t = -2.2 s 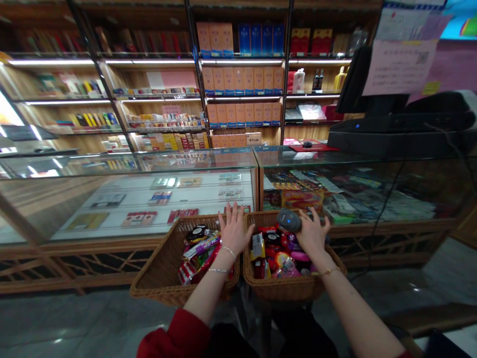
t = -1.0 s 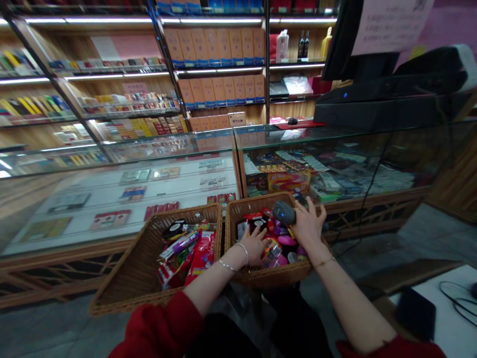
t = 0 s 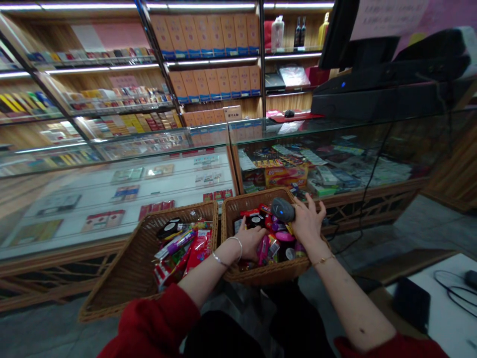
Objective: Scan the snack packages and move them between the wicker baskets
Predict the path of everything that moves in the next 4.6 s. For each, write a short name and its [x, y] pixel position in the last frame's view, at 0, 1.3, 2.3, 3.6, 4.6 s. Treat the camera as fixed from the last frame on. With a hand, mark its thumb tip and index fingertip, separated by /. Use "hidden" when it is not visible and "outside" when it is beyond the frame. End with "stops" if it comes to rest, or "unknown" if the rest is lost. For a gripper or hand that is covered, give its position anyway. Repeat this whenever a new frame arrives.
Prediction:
gray handheld barcode scanner: [282, 210] [278, 211] [258, 209] stops
small pink snack package: [263, 249] [243, 207] [233, 205] stops
left hand: [261, 259]/[269, 235] [239, 213]/[242, 202] [228, 210]/[230, 201] stops
right hand: [297, 216]/[290, 208] [293, 216]/[286, 209] [270, 212]/[264, 210] stops

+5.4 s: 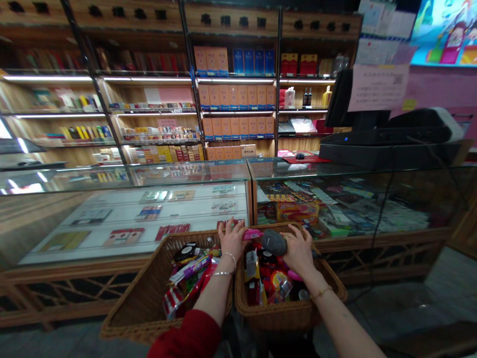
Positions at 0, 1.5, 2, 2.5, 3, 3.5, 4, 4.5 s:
small pink snack package: [252, 235] [252, 234] [251, 231] [241, 227] [222, 230] [208, 238] [219, 255] hidden
left hand: [247, 240]/[250, 229] [251, 240]/[250, 229] [250, 238]/[247, 228] [240, 233]/[237, 224] [218, 237]/[215, 228] [204, 243]/[202, 232] [212, 241]/[205, 228] [247, 248]/[244, 230]

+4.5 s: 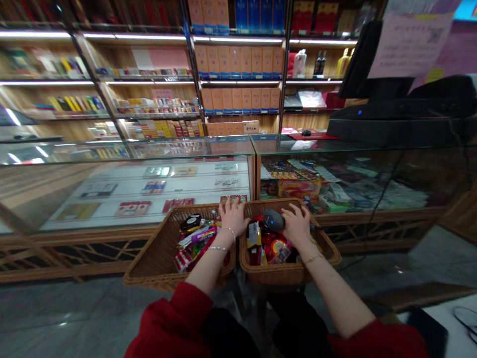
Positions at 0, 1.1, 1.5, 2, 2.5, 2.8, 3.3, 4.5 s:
gray handheld barcode scanner: [274, 220] [274, 217] [276, 217] [282, 211] [283, 210] [282, 211] [280, 212] [268, 219]
yellow and maroon snack package: [253, 237] [253, 237] [252, 235] [262, 221] [268, 231] [267, 230] [257, 209] [252, 209]
left hand: [248, 219]/[245, 203] [251, 219]/[259, 217] [254, 220]/[259, 221] [259, 211]/[262, 207] [253, 230]/[269, 218] [257, 224]/[268, 219] [248, 217]/[253, 200] [245, 219]/[248, 202]
right hand: [285, 222]/[279, 218] [286, 221]/[280, 215] [288, 220]/[282, 215] [295, 218]/[289, 210] [295, 219]/[289, 211] [295, 218]/[290, 210] [292, 220]/[286, 213] [281, 222]/[274, 217]

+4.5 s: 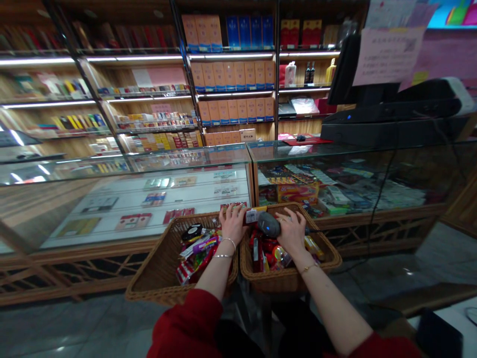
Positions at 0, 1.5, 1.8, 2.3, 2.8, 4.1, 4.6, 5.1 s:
yellow and maroon snack package: [253, 216] [254, 216] [254, 215] [252, 213] [250, 210] [224, 211] [202, 222] [186, 243]
left hand: [245, 226]/[248, 209] [247, 228]/[249, 210] [246, 227]/[249, 209] [247, 226]/[245, 209] [248, 224]/[241, 209] [226, 223]/[213, 216] [205, 234]/[189, 231] [204, 237]/[182, 227]

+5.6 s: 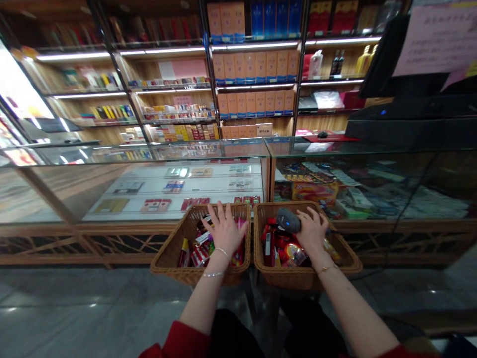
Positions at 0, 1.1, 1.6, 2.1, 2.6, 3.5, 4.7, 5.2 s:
gray handheld barcode scanner: [288, 221] [301, 223] [302, 222] [305, 214] [303, 212] [290, 219] stops
slim red snack package: [268, 245] [268, 245] [277, 236] [286, 227] [277, 209] [271, 211] stops
left hand: [246, 222]/[227, 205] [273, 225]/[274, 224] unknown
right hand: [301, 225]/[295, 219] [316, 223]/[306, 218] [317, 223]/[307, 219] [319, 220]/[312, 214] [316, 217]/[310, 211] [302, 225]/[296, 217] stops

